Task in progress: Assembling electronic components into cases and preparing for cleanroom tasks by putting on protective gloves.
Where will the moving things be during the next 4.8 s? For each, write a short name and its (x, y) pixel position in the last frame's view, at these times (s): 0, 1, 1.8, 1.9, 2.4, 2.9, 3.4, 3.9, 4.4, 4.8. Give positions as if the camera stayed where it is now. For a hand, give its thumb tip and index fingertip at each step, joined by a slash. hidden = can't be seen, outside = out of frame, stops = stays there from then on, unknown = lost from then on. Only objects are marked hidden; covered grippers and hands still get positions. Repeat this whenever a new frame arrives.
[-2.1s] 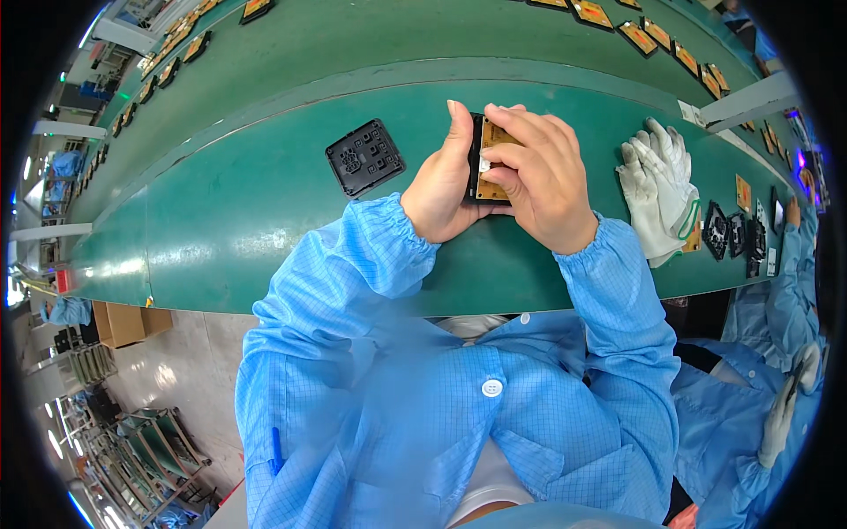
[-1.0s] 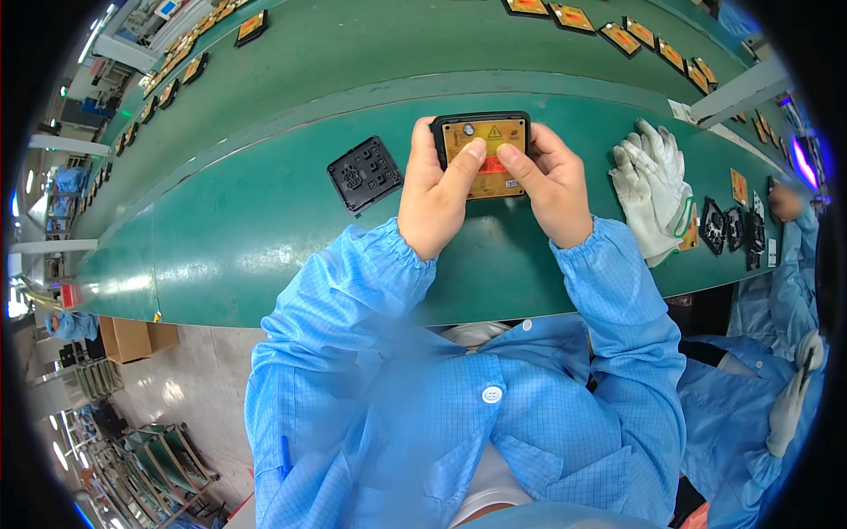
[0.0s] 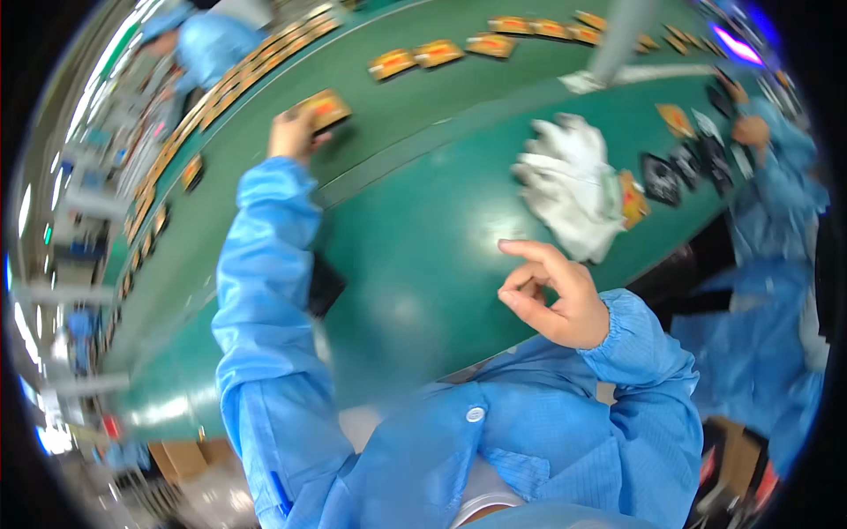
black square plastic case: (659, 179) (640, 173) (346, 327) (356, 312) (365, 249) (406, 247) (412, 258) (416, 262) (419, 241) (405, 251)
orange circuit board: (631, 200) (631, 200) (631, 200) (631, 200) (631, 200) (617, 185) (638, 175) (639, 178) (486, 192) (393, 257)
left hand: (314, 107)/(314, 108) (409, 270)/(420, 256) (327, 321)/(345, 301) (338, 309)/(347, 289) (357, 240)/(339, 225) (393, 255)/(415, 207) (369, 233)/(421, 213) (375, 234)/(428, 216) (357, 227)/(422, 200) (352, 236)/(412, 216)
right hand: (511, 299)/(506, 241) (645, 211)/(643, 215) (369, 303)/(366, 288) (389, 298)/(385, 284) (508, 300)/(510, 288) (622, 178)/(618, 169) (641, 192)/(643, 180) (637, 185)/(636, 175) (504, 158)/(487, 152) (400, 266)/(392, 248)

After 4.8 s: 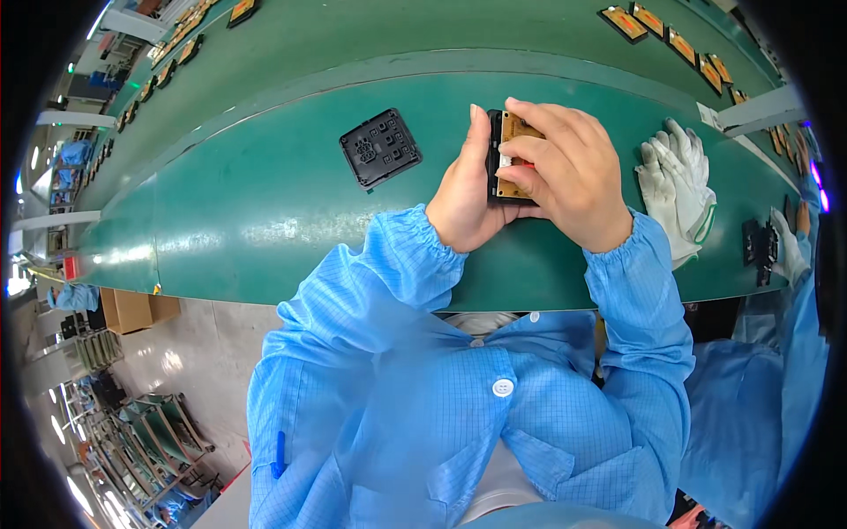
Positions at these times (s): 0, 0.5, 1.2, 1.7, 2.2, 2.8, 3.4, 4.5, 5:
black square plastic case: (513, 159) (518, 159) (524, 150) (495, 111) (514, 119) (535, 116) (524, 133) outside outside
orange circuit board: (521, 156) (520, 159) (524, 153) (495, 114) (514, 122) (536, 117) (525, 134) outside outside
left hand: (464, 107)/(538, 128) (474, 110)/(537, 129) (515, 136)/(502, 101) (468, 104)/(453, 77) (490, 114)/(471, 89) (517, 113)/(493, 101) (502, 129)/(484, 114) outside outside
right hand: (509, 171)/(519, 146) (503, 172)/(522, 136) (536, 141)/(522, 117) (524, 139)/(516, 151) (542, 133)/(526, 142) (579, 110)/(567, 122) (555, 116)/(544, 131) (516, 163)/(511, 164) (509, 174)/(503, 172)

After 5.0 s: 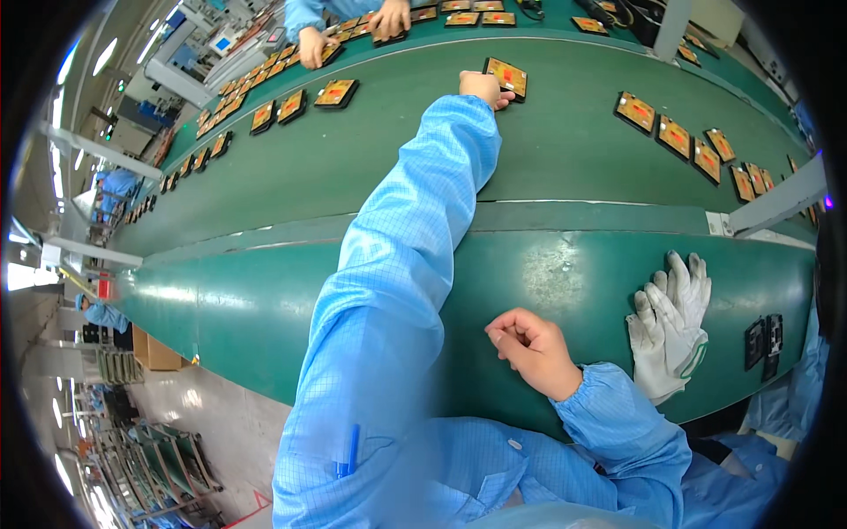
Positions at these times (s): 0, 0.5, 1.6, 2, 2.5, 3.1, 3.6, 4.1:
black square plastic case: (506, 79) (587, 79) stops
orange circuit board: (506, 77) (587, 77) stops
black square plastic case: hidden hidden (424, 302) (462, 326) (602, 415) (736, 307) (741, 312) (741, 312)
pair of white work gloves: (670, 327) (670, 327) (670, 327) (670, 327) (670, 327) (670, 327) (663, 323) (637, 303)
left hand: (492, 78)/(487, 77) (565, 77)/(557, 69) (419, 316)/(436, 264) (440, 332)/(484, 301) (594, 445)/(637, 394) (579, 417)/(593, 406) (559, 417)/(570, 405) (568, 325)/(567, 298)
right hand: (495, 335)/(491, 331) (496, 336)/(495, 331) (555, 455)/(555, 454) (584, 432)/(587, 429) (622, 446)/(624, 419) (736, 316)/(756, 309) (650, 344)/(666, 321) (608, 314)/(621, 296)

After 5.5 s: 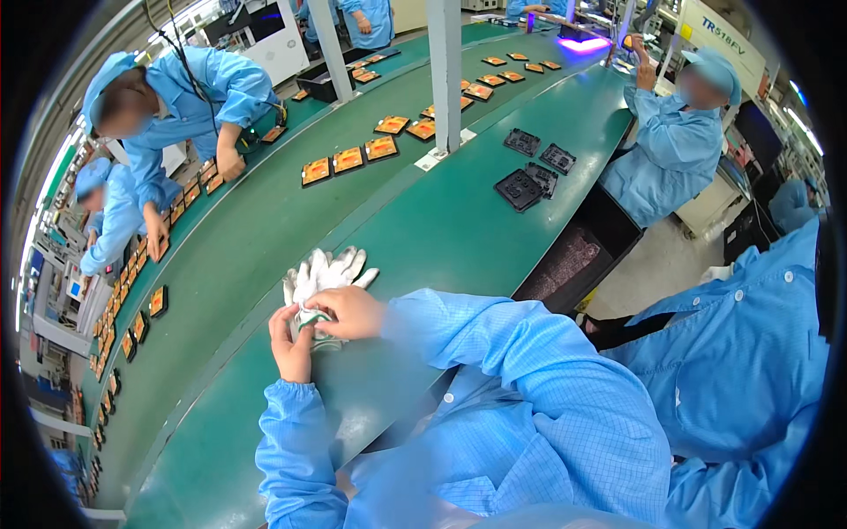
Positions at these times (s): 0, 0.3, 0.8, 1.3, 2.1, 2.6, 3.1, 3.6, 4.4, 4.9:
pair of white work gloves: (324, 294) (326, 289) (327, 291) (328, 292) (329, 293) (330, 290) (339, 289) (346, 366) outside outside
left hand: (308, 327)/(297, 307) (307, 323)/(296, 304) (311, 319)/(302, 304) (305, 319)/(304, 306) (307, 323)/(303, 306) (307, 320)/(304, 306) (320, 332)/(318, 317) (335, 416)/(326, 401) outside outside
right hand: (318, 326)/(312, 306) (322, 310)/(315, 300) stops

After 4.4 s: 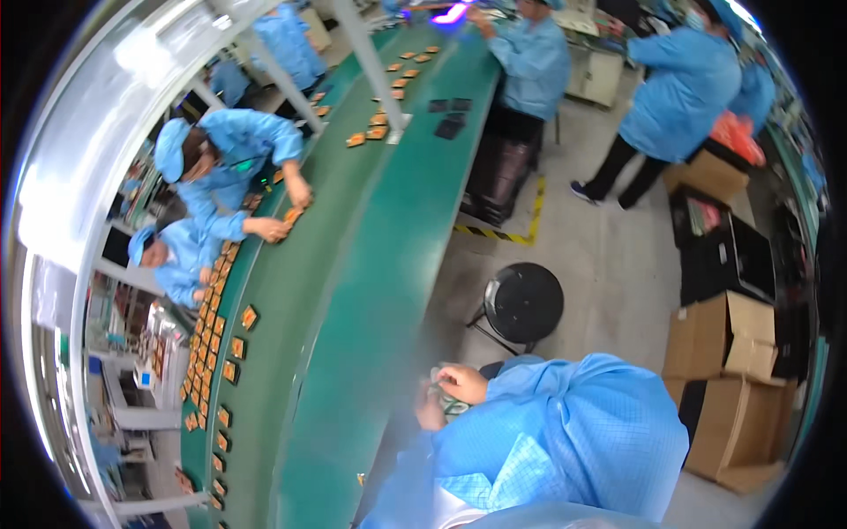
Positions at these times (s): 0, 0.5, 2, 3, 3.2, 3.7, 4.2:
pair of white work gloves: (446, 395) (627, 349) (641, 290) (475, 493) (469, 495) (466, 485) (460, 470)
left hand: (435, 386)/(435, 377) (614, 348)/(614, 336) (641, 286)/(630, 294) (471, 504)/(469, 504) (470, 505)/(467, 504) (473, 498)/(465, 494) (462, 485)/(451, 483)
right hand: (440, 384)/(436, 375) (645, 338)/(644, 331) (644, 289)/(639, 288) (400, 389)/(394, 383) (398, 392)/(391, 385) (407, 393)/(408, 391) (401, 406)/(404, 405)

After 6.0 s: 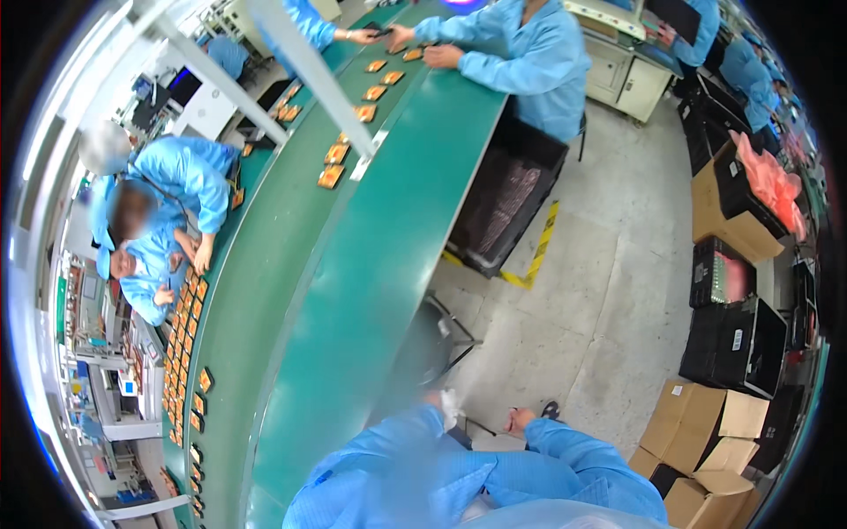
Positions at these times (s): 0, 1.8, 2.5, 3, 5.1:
pair of white work gloves: (449, 406) (690, 116) (701, 97) (685, 71) hidden
left hand: (460, 410)/(464, 407) (695, 117)/(695, 120) (698, 92)/(693, 90) (685, 70)/(685, 72) (694, 60)/(692, 63)
right hand: (510, 407)/(507, 417) (693, 120)/(691, 121) (707, 104)/(704, 105) (687, 71)/(685, 72) (687, 55)/(689, 59)

